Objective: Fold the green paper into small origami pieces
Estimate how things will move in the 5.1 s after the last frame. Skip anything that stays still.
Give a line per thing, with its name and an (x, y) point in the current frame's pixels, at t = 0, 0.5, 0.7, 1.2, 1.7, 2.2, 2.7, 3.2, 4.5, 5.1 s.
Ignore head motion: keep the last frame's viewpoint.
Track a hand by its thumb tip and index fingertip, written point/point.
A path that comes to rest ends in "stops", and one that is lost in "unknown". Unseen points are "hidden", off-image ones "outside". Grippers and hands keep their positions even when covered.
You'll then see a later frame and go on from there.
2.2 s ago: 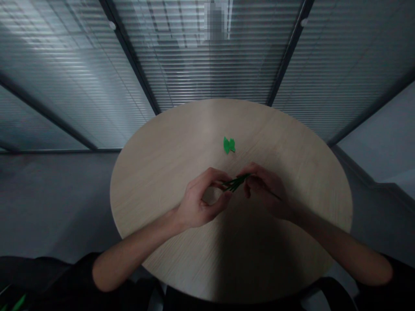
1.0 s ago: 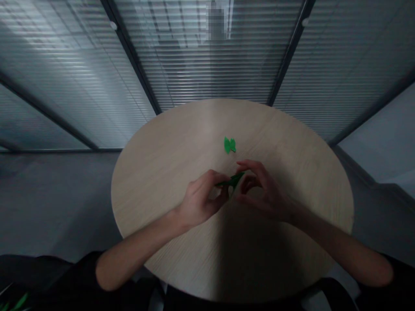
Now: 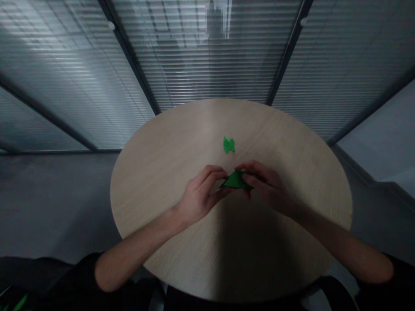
right hand: (242, 175)/(236, 172) (239, 178)/(231, 174) (233, 197)/(230, 177) (242, 188)/(237, 181) (239, 187)/(236, 184) (241, 187)/(239, 182) (241, 182)/(242, 181) (241, 184)/(240, 181) (239, 190)/(237, 186) (241, 183)/(243, 185)

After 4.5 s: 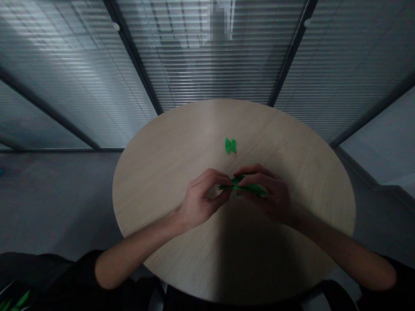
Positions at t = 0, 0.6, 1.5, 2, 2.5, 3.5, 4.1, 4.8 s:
partly folded green paper: (239, 185) (240, 183) (244, 179) (244, 181) (245, 181) (246, 182) stops
left hand: (231, 190)/(232, 188) (232, 189)/(230, 190) (232, 188)/(227, 190) (236, 190)/(231, 182) (234, 189)/(231, 186) (239, 189)/(243, 182) stops
right hand: (240, 192)/(238, 188) (242, 185)/(244, 187) (246, 183)/(248, 183) (244, 184)/(248, 184) (244, 182)/(247, 184) (245, 181)/(249, 184) (245, 183)/(250, 184) (244, 184)/(242, 178)

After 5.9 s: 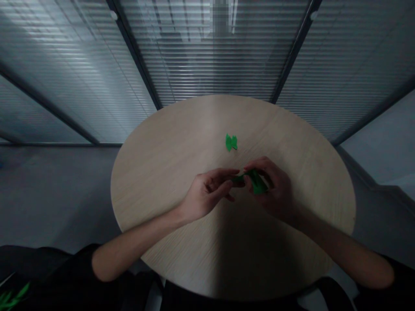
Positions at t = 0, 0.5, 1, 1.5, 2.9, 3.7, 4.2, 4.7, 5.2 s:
partly folded green paper: (251, 178) (251, 178) (243, 179) (235, 178) (232, 175) (228, 185) (226, 182) (222, 183) (221, 183)
left hand: (233, 184)/(241, 175) (233, 181)/(239, 175) (234, 181)/(232, 177) (231, 182)/(231, 175) (229, 180)/(226, 173) (234, 191)/(237, 182) (232, 187)/(233, 183) (234, 185)/(231, 181) (237, 186)/(227, 184)
right hand: (246, 179)/(246, 172) (247, 180)/(246, 173) (239, 186)/(240, 175) (242, 185)/(238, 179) (240, 191)/(234, 185) (242, 186)/(244, 186) (243, 183)/(245, 186) (244, 179)/(243, 182) (243, 180)/(243, 182)

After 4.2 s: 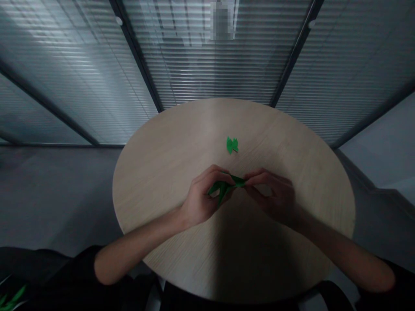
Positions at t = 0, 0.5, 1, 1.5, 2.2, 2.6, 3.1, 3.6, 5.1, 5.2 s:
left hand: (234, 190)/(234, 186) (235, 188)/(232, 184) (238, 188)/(229, 187) (233, 187)/(226, 185) (234, 186)/(224, 186) (233, 185)/(224, 185) (233, 185)/(223, 186) (233, 185)/(224, 184) (232, 191)/(229, 185) (232, 191)/(230, 185)
right hand: (244, 186)/(247, 189) (245, 182)/(245, 185) (245, 183)/(244, 185) (242, 187)/(243, 181) (239, 190)/(239, 183) (240, 186)/(238, 187) (240, 187)/(239, 189) (240, 188)/(240, 188) (239, 189)/(241, 194) (238, 189)/(239, 193)

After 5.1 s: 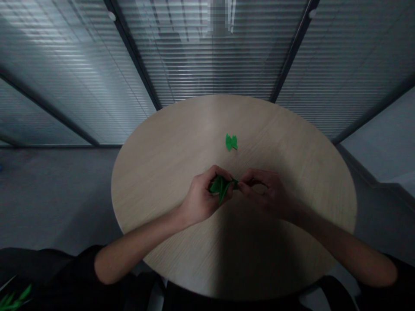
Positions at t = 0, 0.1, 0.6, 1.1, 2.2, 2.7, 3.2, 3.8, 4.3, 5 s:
partly folded green paper: (222, 186) (222, 186) (226, 186) (231, 176) (237, 183) (238, 182) (243, 175) (243, 176) (243, 177) (240, 181)
left hand: (232, 188)/(228, 183) (232, 189)/(229, 182) (232, 193)/(232, 181) (226, 181)/(228, 177) (231, 188)/(230, 180) (230, 189)/(228, 187) (221, 178)/(231, 173) (230, 184)/(232, 178) (229, 184)/(233, 182) (232, 187)/(236, 186)
right hand: (238, 186)/(240, 191) (237, 186)/(239, 191) (238, 187)/(240, 189) (239, 182)/(244, 188) (236, 191)/(235, 177) (236, 191)/(241, 183) (242, 181)/(250, 176) (241, 184)/(248, 179) (242, 185)/(245, 179) (242, 189)/(242, 185)

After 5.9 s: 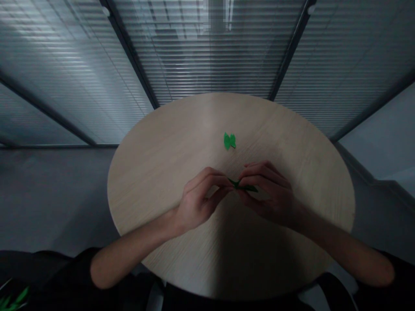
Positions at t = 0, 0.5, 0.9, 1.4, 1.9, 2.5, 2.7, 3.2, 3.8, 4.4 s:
partly folded green paper: (239, 185) (238, 183) (238, 181) (236, 178) (236, 177) (235, 178) (235, 177) (235, 178) (235, 178) (234, 173)
left hand: (230, 188)/(232, 188) (230, 187)/(231, 188) (227, 185)/(228, 186) (227, 184)/(229, 185) (225, 182)/(227, 181) (227, 183)/(229, 185) (227, 183)/(230, 183) (230, 185)/(231, 183) (229, 182)/(230, 181) (225, 185)/(223, 179)
right hand: (238, 191)/(239, 191) (240, 189)/(241, 188) (240, 188)/(242, 187) (243, 185)/(243, 188) (245, 181)/(246, 184) (244, 182)/(243, 185) (242, 180)/(241, 181) (240, 182)/(239, 183) (239, 183)/(239, 181) (244, 179)/(241, 176)

